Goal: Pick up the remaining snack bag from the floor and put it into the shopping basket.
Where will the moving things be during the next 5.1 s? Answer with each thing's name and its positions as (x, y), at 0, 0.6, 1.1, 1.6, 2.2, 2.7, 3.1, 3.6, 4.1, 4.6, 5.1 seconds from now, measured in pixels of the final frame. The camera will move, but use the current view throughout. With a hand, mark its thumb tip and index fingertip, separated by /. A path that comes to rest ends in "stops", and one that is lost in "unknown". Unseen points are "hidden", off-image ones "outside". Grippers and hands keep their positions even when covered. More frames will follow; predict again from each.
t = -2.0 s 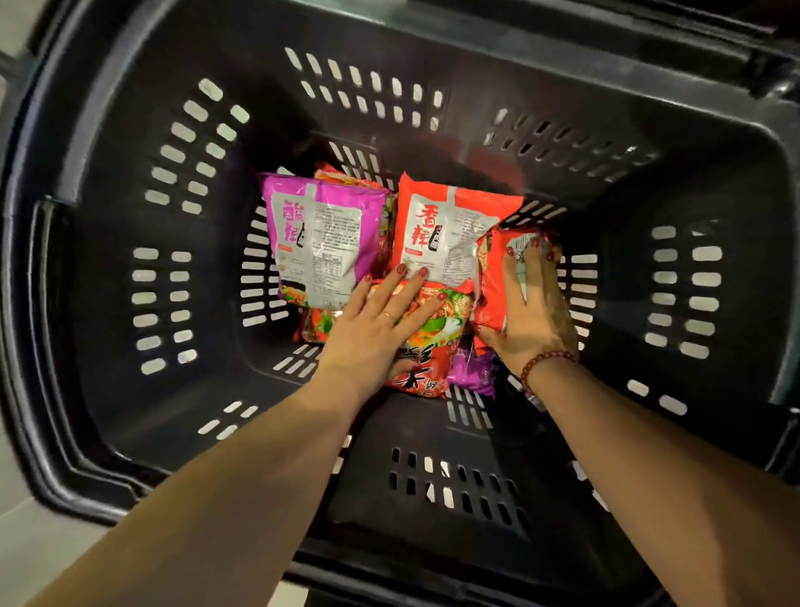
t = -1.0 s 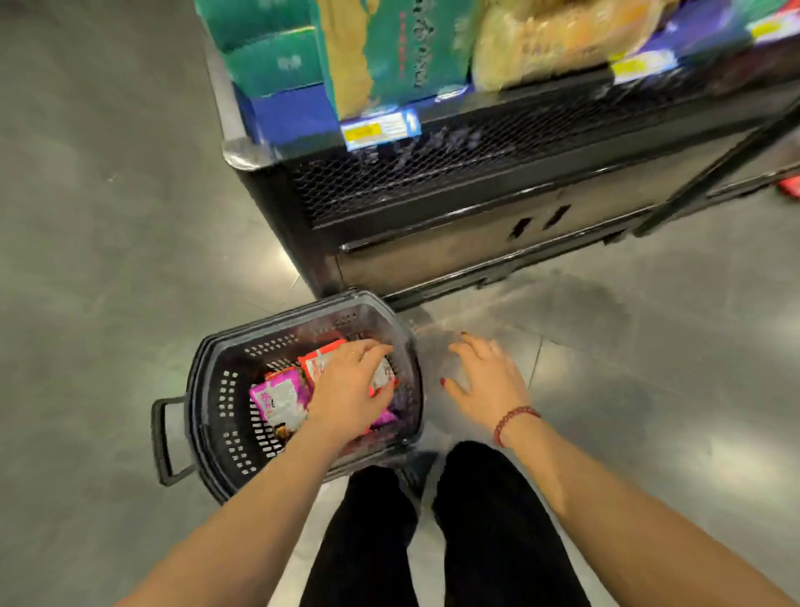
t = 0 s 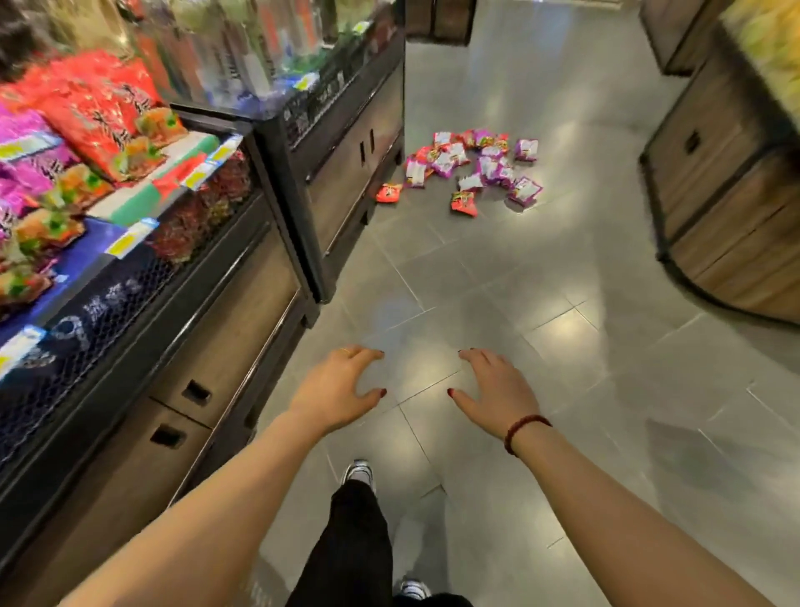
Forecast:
red noodle snack bag: (464, 203) (464, 203) (464, 203) (464, 203) (464, 203) (464, 203) (464, 203) (464, 201) (457, 191) (449, 122) (466, 49)
purple noodle snack bag: (470, 183) (470, 183) (470, 183) (470, 183) (470, 183) (470, 183) (470, 183) (466, 184) (465, 176) (459, 107) (462, 37)
left hand: (383, 388)/(381, 351) (413, 185)/(415, 164) (462, 116)/(460, 103) (479, 83)/(475, 74) (480, 61)/(474, 57) (475, 85)/(462, 91) (463, 160)/(452, 157) (466, 202)/(451, 195) (460, 190)/(445, 185) (451, 124)/(433, 120) (470, 50)/(447, 48)
right hand: (450, 386)/(458, 350) (462, 190)/(475, 172) (495, 120)/(505, 108) (513, 81)/(521, 72) (513, 60)/(515, 56) (502, 93)/(501, 93) (479, 153)/(478, 153) (468, 189)/(466, 180) (466, 176)/(467, 177) (464, 111)/(463, 103) (471, 37)/(461, 42)

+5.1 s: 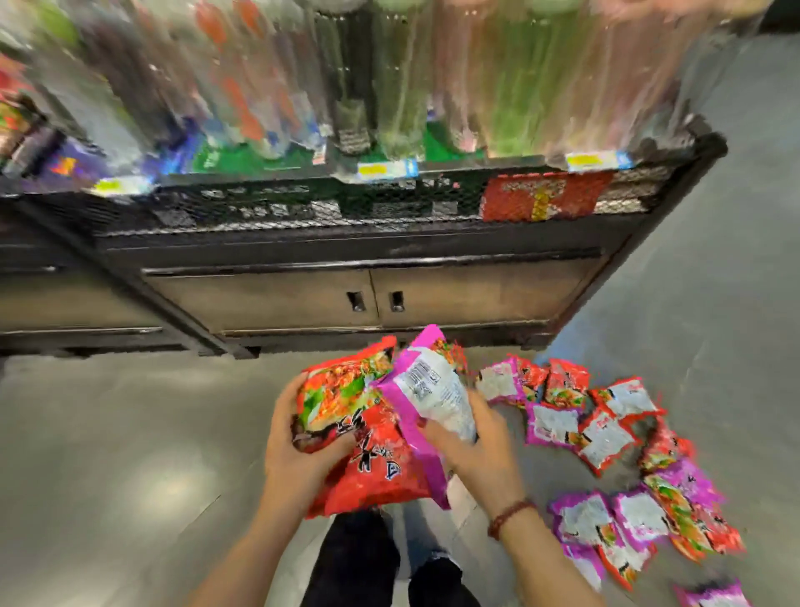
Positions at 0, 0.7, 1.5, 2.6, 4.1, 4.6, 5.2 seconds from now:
red noodle snack bag: (360, 429) outside outside outside outside outside outside
purple noodle snack bag: (428, 398) outside outside outside outside outside outside
left hand: (366, 443)/(315, 377) outside outside outside outside outside outside
right hand: (417, 428)/(430, 399) outside outside outside outside outside outside

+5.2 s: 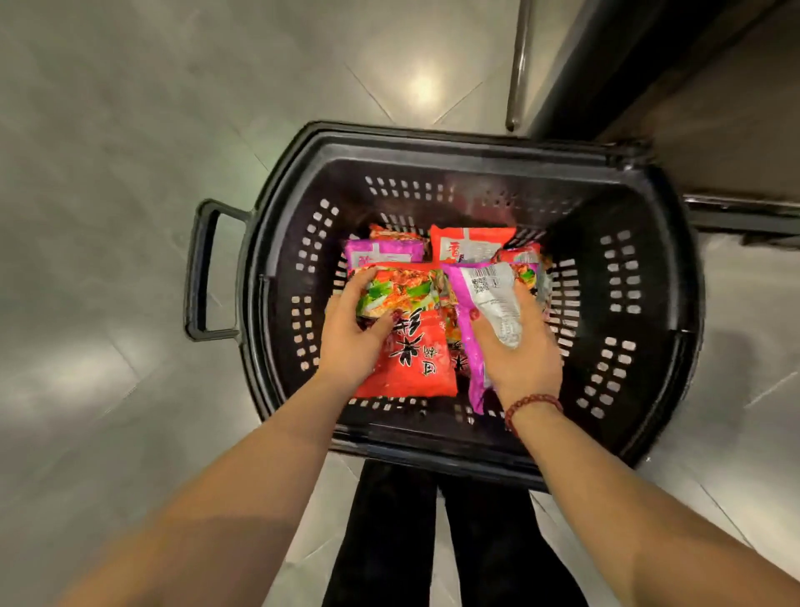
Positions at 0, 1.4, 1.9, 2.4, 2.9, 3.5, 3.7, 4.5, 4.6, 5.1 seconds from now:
red noodle snack bag: (402, 332) (405, 365) (405, 365) (405, 365) hidden hidden hidden hidden hidden hidden
purple noodle snack bag: (485, 319) (465, 345) (465, 345) (465, 345) hidden hidden hidden hidden hidden hidden
left hand: (388, 319)/(376, 271) (410, 328)/(412, 298) outside unknown
right hand: (476, 315)/(517, 280) (486, 342)/(508, 300) outside unknown

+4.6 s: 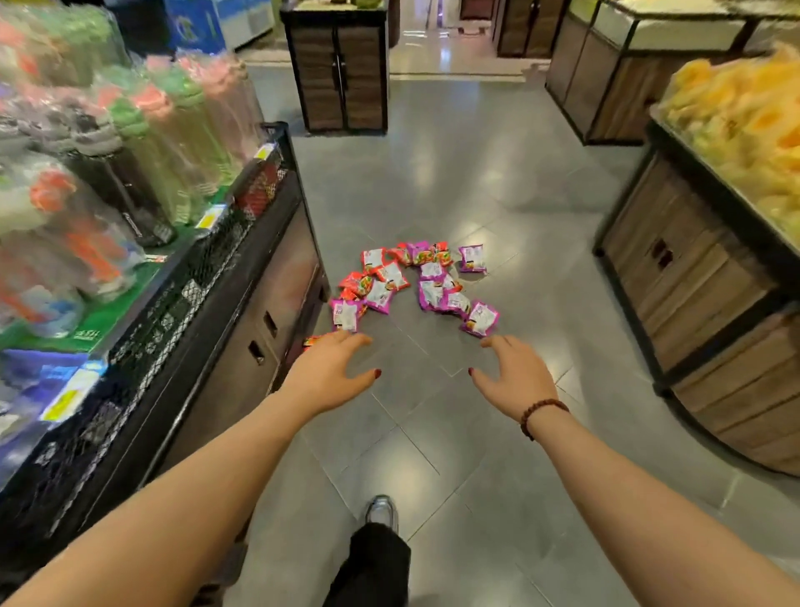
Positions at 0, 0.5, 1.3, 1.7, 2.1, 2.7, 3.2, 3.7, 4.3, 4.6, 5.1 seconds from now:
purple noodle snack bag: (455, 303) (455, 303) (455, 303) (455, 303) (455, 303) (458, 309) (475, 267) (519, 164) (548, 140) (569, 142) (547, 253)
purple noodle snack bag: (480, 318) (480, 318) (480, 318) (480, 318) (480, 318) (477, 319) (505, 272) (553, 166) (577, 149) (587, 173) (523, 299)
left hand: (378, 373)/(366, 348) (418, 236)/(414, 227) (476, 182)/(466, 190) (478, 204)/(475, 202) (467, 273)/(468, 263) (458, 312)/(464, 300) (479, 264)/(473, 257) (525, 156)/(519, 158) (558, 128)/(569, 133) (574, 130)/(602, 149) (554, 244)/(606, 274)
right hand: (471, 368)/(480, 343) (475, 248)/(483, 239) (515, 205)/(520, 203) (509, 220)/(514, 221) (491, 281)/(495, 280) (467, 318)/(484, 313) (500, 270)/(512, 268) (549, 170)/(563, 159) (570, 144)/(597, 142) (577, 166)/(609, 165) (515, 286)/(539, 297)

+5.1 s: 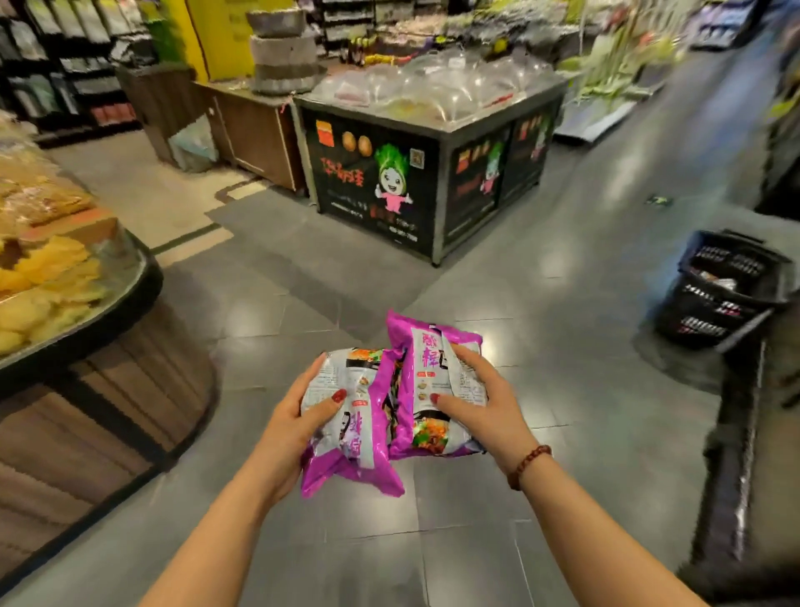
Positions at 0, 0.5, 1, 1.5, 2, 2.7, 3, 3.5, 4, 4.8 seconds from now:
purple noodle snack bag: (351, 417) (523, 330) (577, 231) (662, 212) (719, 205) (750, 199) (747, 212) (713, 276) (692, 309) (692, 314)
purple noodle snack bag: (435, 388) (600, 329) (640, 236) (723, 212) (777, 204) outside outside (752, 276) (724, 310) (726, 311)
left hand: (350, 402)/(336, 357) (528, 315)/(519, 283) (584, 215)/(583, 199) (673, 195)/(668, 184) (729, 189)/(725, 179) (761, 186)/(760, 177) (757, 199)/(755, 190) (723, 263)/(717, 258) (701, 298)/(696, 290) (705, 302)/(710, 295)
right hand: (431, 401)/(446, 353) (598, 336)/(620, 306) (634, 235)/(660, 218) (719, 212)/(743, 197) (773, 203)/(796, 193) outside outside (744, 275)/(760, 273) (715, 306)/(730, 307) (715, 305)/(727, 297)

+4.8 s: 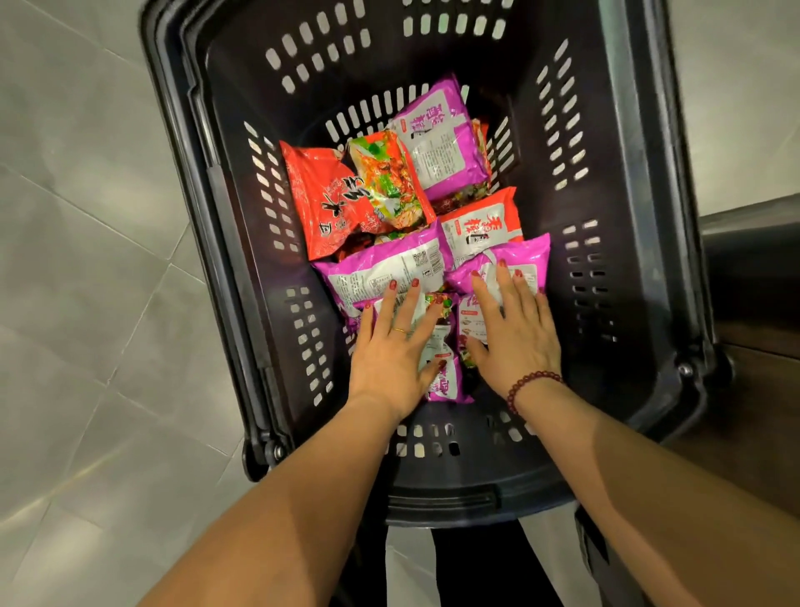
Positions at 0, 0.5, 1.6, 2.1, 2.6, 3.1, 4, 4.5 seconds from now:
left hand: (443, 353)/(436, 294) (434, 372)/(443, 247) unknown
right hand: (468, 329)/(480, 264) (557, 421)/(605, 313) unknown

